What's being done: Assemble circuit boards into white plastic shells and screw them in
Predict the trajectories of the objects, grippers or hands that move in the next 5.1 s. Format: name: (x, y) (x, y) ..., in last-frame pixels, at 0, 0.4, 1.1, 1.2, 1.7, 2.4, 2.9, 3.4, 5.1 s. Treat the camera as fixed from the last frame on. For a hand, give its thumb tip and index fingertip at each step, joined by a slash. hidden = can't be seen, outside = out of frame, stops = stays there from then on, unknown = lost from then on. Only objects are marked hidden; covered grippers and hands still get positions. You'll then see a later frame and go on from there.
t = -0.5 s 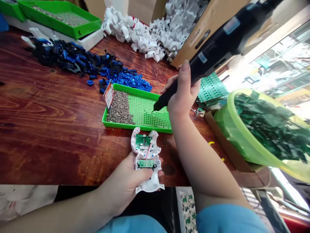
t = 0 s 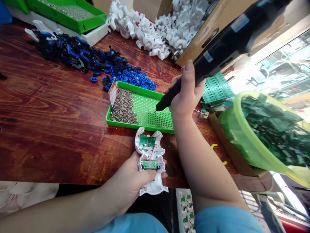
black electric screwdriver: (224, 49) (252, 51) hidden hidden hidden hidden (235, 46) (220, 47) hidden
left hand: (163, 169)/(160, 154) (163, 172)/(161, 155) (165, 176)/(162, 151) (165, 175)/(162, 152) (164, 175)/(161, 152) (165, 177)/(160, 149) (160, 185)/(161, 153) (159, 183)/(161, 152) (169, 176)/(164, 155)
right hand: (189, 62)/(185, 73) (221, 48)/(210, 66) (238, 81)/(209, 92) (237, 83)/(209, 94) unknown

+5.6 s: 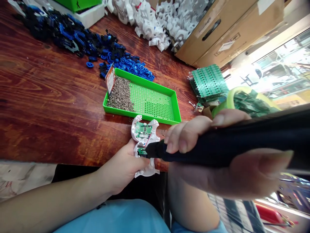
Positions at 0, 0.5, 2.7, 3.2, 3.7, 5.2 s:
white plastic shell with green circuit boards: (145, 144) (145, 144) (145, 143) (145, 143) (146, 156) outside
black electric screwdriver: (247, 139) hidden hidden hidden outside outside
left hand: (163, 160)/(160, 137) (157, 162)/(157, 144) (163, 164)/(159, 131) (165, 162)/(162, 133) (159, 176)/(156, 157) outside/(191, 228)

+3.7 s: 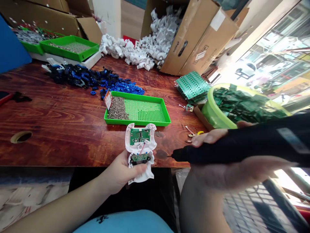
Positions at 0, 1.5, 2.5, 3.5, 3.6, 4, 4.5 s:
white plastic shell with green circuit boards: (140, 151) (165, 216) (173, 221) (168, 210) (170, 212) (188, 232) (196, 225)
black electric screwdriver: (257, 142) (246, 101) stops
left hand: (151, 164)/(150, 152) outside/(178, 199) (161, 229)/(176, 205) (160, 232)/(177, 205) outside/(179, 204) outside/(191, 214) outside/(194, 204)
right hand: (295, 152)/(242, 122) outside outside outside (210, 231)/(231, 228) outside/(193, 218) outside/(196, 210)

